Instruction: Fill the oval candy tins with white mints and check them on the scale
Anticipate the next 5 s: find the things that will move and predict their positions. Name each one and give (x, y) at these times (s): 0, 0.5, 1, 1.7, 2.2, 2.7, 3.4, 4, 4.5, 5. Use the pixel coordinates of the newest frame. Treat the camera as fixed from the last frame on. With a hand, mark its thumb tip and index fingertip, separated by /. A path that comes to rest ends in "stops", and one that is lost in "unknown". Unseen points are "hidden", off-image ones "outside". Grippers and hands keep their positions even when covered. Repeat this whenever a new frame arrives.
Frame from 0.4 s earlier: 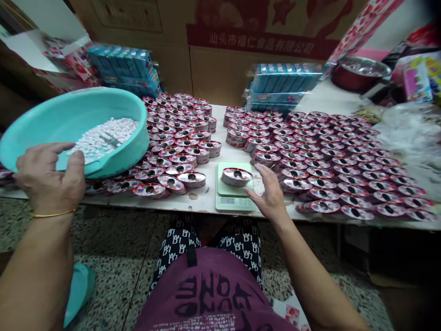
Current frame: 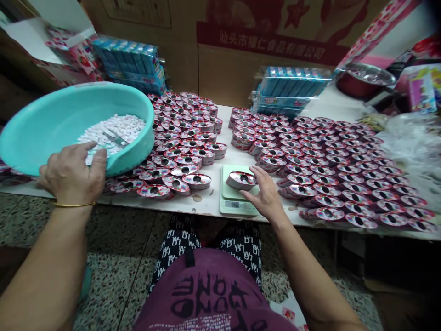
oval pink candy tin: (241, 179) (223, 131) (244, 136) hidden hidden hidden hidden hidden hidden hidden
handful of white mints: hidden hidden hidden hidden hidden (24, 104) (218, 256) (219, 204) (302, 195) (351, 258)
left hand: (104, 155)/(94, 145) (105, 158)/(99, 149) (105, 156)/(103, 151) unknown
right hand: (244, 191)/(249, 170) (230, 133)/(229, 123) (241, 141)/(242, 142) (263, 215)/(259, 202) (275, 229)/(268, 219) (256, 237)/(247, 228) (223, 267)/(218, 257) (227, 214)/(220, 209) (335, 196)/(318, 199) (335, 170)/(319, 173)

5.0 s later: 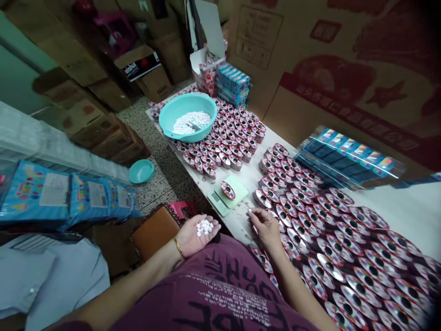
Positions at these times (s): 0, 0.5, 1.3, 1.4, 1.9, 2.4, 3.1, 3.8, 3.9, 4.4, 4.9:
oval pink candy tin: (227, 190) (227, 190) (227, 190) (227, 190) (227, 190) (227, 190) (227, 190) (227, 190) (227, 190) (227, 185) (220, 165)
handful of white mints: (204, 227) (187, 207) (177, 179) (177, 179) (191, 178) (187, 183) (196, 178) (185, 178) (186, 178) (190, 176) (185, 175)
left hand: (207, 216)/(209, 218) (190, 198)/(192, 198) (185, 179)/(187, 178) (185, 178)/(187, 177) (196, 175)/(199, 176) (196, 181)/(196, 181) (201, 174)/(206, 177) (193, 175)/(191, 176) (194, 175)/(192, 177) (198, 171)/(196, 174) (192, 171)/(191, 173)
right hand: (250, 213)/(249, 212) (228, 190)/(228, 191) (178, 185)/(179, 185) (178, 185)/(178, 185) (214, 181)/(212, 179) (190, 187)/(191, 183) (221, 184)/(219, 182) (238, 196)/(241, 195) (234, 193)/(236, 192) (227, 187)/(230, 178) (218, 171)/(220, 164)

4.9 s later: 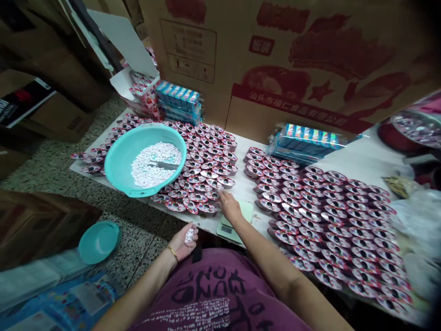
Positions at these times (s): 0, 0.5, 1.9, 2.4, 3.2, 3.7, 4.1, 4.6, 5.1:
handful of white mints: (189, 235) (230, 231) (203, 247) (204, 246) (230, 235) (235, 231) (238, 232) (227, 230) (227, 228)
left hand: (194, 224)/(195, 227) (235, 223)/(235, 225) (210, 236)/(214, 240) (211, 239)/(213, 241) (234, 227)/(236, 230) (240, 223)/(245, 225) (244, 225)/(250, 226) (230, 221)/(234, 219) (229, 220)/(234, 219)
right hand: (219, 205)/(217, 196) (237, 232)/(233, 225) (206, 256)/(204, 245) (210, 254)/(209, 251) (258, 231)/(251, 226) (244, 237)/(240, 228) (261, 230)/(256, 227) (265, 222)/(260, 219) (264, 220)/(259, 218)

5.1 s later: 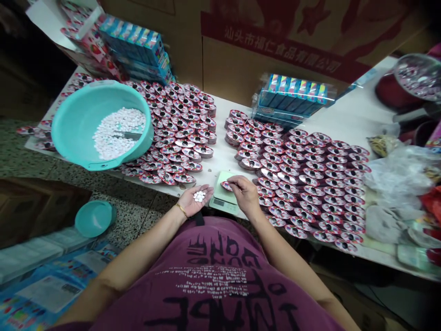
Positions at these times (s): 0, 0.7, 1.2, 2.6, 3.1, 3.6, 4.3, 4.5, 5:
oval pink candy tin: (229, 186) (227, 186) (218, 190) hidden hidden hidden hidden hidden hidden
oval pink candy tin: hidden hidden hidden (247, 162) (242, 170) (234, 185) stops
handful of white mints: (199, 196) (203, 197) hidden (177, 194) (197, 188) (199, 202) (187, 214) (188, 214) (180, 186)
left hand: (201, 188)/(206, 186) (207, 183)/(207, 190) (218, 189)/(219, 190) (180, 183)/(184, 184) (199, 180)/(204, 178) (204, 194)/(210, 193) (192, 206)/(197, 206) (194, 205)/(197, 205) (180, 174)/(181, 176)
right hand: (233, 184)/(228, 182) (223, 191)/(221, 178) (228, 182)/(223, 177) (248, 164)/(248, 162) (246, 177)/(245, 180) (206, 206)/(208, 200) (196, 213)/(194, 210) (194, 216)/(194, 213) (217, 198)/(211, 193)

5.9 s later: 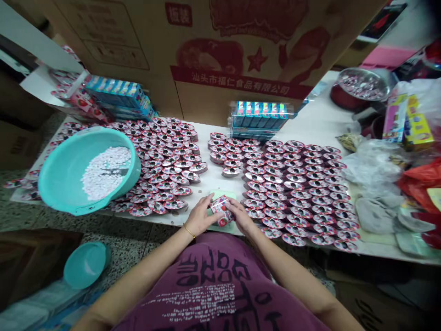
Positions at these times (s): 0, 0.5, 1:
oval pink candy tin: (222, 210) (215, 220) (216, 217)
left hand: (217, 216)/(214, 196) (212, 221)/(213, 212) (212, 221)/(211, 209)
right hand: (225, 203)/(222, 197) (224, 200)/(216, 206) (225, 200)/(220, 204)

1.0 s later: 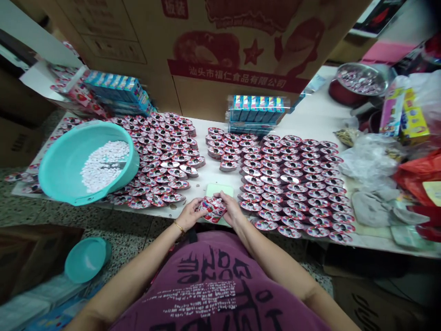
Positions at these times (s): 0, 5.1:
left hand: (208, 212)/(208, 201) (90, 183)/(104, 179)

